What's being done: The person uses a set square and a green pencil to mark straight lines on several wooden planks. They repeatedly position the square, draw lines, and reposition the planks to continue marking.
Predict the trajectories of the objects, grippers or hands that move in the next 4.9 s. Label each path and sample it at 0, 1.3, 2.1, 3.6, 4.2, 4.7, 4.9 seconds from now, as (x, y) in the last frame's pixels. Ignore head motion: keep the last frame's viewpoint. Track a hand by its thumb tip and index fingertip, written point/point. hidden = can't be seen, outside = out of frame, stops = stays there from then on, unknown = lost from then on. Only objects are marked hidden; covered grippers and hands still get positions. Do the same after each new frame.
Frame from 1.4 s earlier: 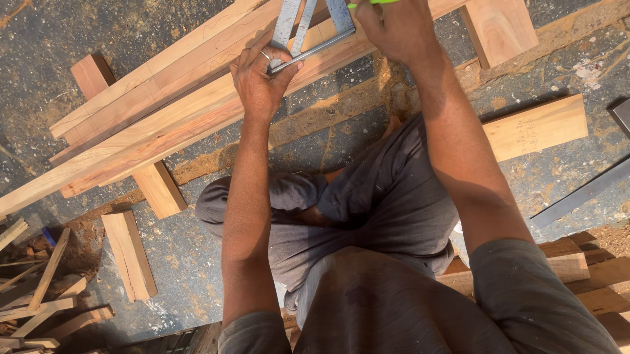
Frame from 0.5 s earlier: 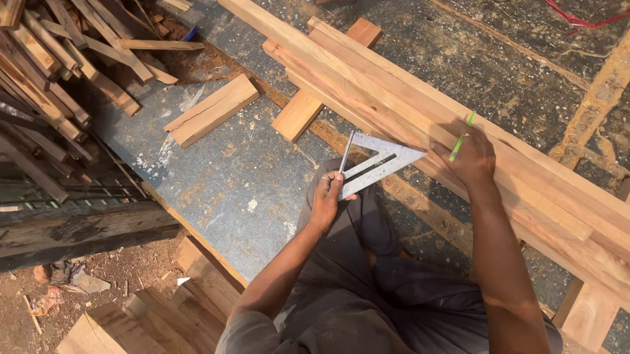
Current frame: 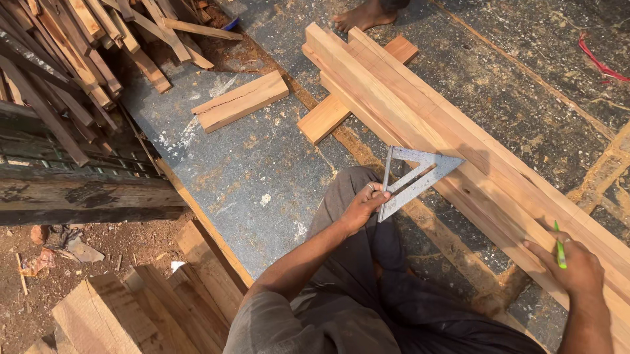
metal triangular set square: (413, 177) (406, 123) (403, 118) (397, 127) (402, 114) (380, 101) (383, 98)
green pencil: (559, 246) (432, 181) (436, 173) (362, 84) (412, 71) (417, 116) (425, 118)
long pale wooden plank: (472, 179) (390, 182) stops
left hand: (387, 193)/(388, 192) (400, 157)/(389, 172) (394, 144)/(397, 158) (390, 138)/(406, 163) (391, 138)/(401, 163) (373, 119)/(380, 143) (377, 118)/(384, 142)
right hand: (525, 245)/(547, 229) (417, 183)/(422, 177) (413, 175)/(427, 168) (357, 75)/(365, 90) (393, 68)/(398, 70) (410, 116)/(410, 111) (416, 120)/(418, 115)

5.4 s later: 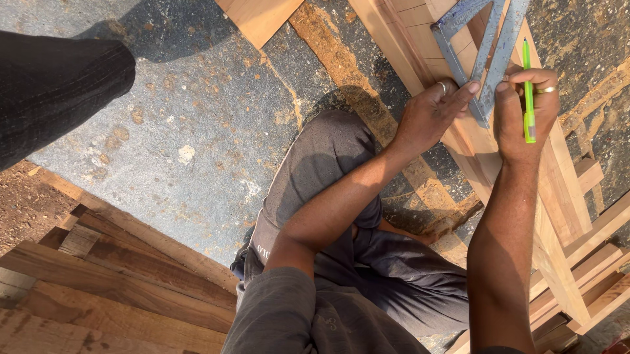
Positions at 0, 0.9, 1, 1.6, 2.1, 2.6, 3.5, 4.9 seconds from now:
metal triangular set square: (479, 49) (439, 80) (434, 77) (431, 79) (439, 69) (397, 88) (358, 201) (344, 201)
green pencil: (528, 90) (474, 38) (478, 34) (475, 31) (540, 180) (514, 236) (494, 119) (487, 158)
long pale wooden plank: (537, 206) (537, 206) (537, 206) (537, 206) outside (553, 271) (545, 154) (622, 124)
left hand: (474, 90)/(457, 114) (453, 114)/(441, 134) (453, 115)/(440, 134) (449, 115)/(438, 135) (426, 114)/(412, 115) (387, 106)/(380, 108) (334, 211)/(329, 202) (322, 214)/(317, 206)
right hand: (505, 81)/(516, 78) (448, 48)/(448, 48) (456, 40)/(456, 41) (460, 35)/(457, 38) (535, 168)/(543, 157) (496, 233)/(518, 224) (479, 112)/(502, 107) (472, 154)/(493, 143)

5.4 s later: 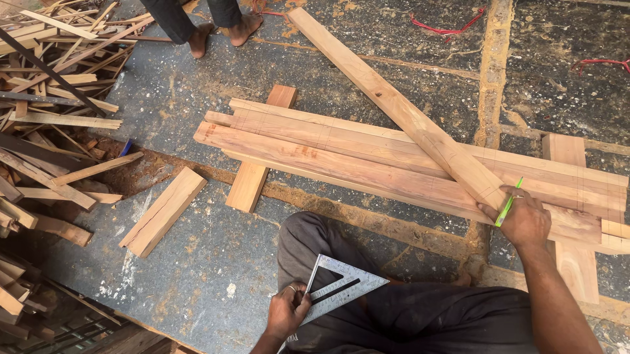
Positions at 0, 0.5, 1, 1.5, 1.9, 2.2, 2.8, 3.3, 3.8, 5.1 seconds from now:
metal triangular set square: (340, 285) (321, 296) (319, 292) (326, 284) (310, 296) (309, 305) (315, 303) (353, 324) stops
green pencil: (509, 203) (573, 148) (541, 159) (495, 204) (483, 207) (482, 207) outside outside outside (622, 274)
long pale wooden plank: (406, 116) (456, 74) (493, 50) stops
long reddish wooden plank: (389, 179) (389, 179) (389, 179) (389, 179) (389, 179) (389, 179) (389, 179) (389, 179) (458, 207) (409, 184)
left hand: (309, 295)/(306, 291) (290, 298)/(289, 295) (302, 291)/(300, 289) (305, 289)/(299, 287) (286, 301)/(279, 299) (282, 302)/(273, 301) (292, 274)/(283, 268) (392, 226)/(391, 196) (420, 216)/(439, 183) (338, 155)/(339, 157)
right hand: (479, 210)/(507, 189) (546, 166)/(567, 144) (530, 155)/(544, 151) (481, 195)/(491, 193) (467, 202)/(477, 201) (465, 202)/(475, 198) (629, 250)/(626, 250) outside outside (614, 253)/(622, 257)

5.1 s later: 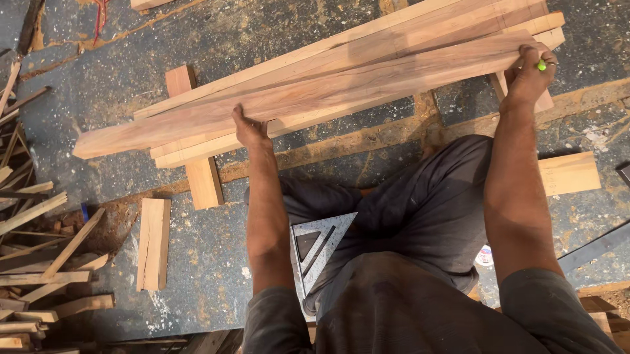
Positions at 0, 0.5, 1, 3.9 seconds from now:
metal triangular set square: (317, 246) (317, 246) (317, 246) (304, 257)
long reddish wooden plank: (310, 96) (333, 91) (314, 99) hidden
left hand: (234, 107)/(242, 107) (271, 103)/(285, 117) (337, 121)/(343, 131) (277, 253)/(272, 249)

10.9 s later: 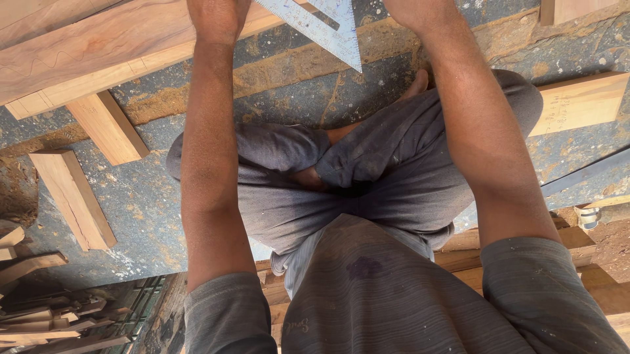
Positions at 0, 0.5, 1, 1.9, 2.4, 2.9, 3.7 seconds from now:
metal triangular set square: hidden hidden (318, 18) outside (337, 2) outside outside

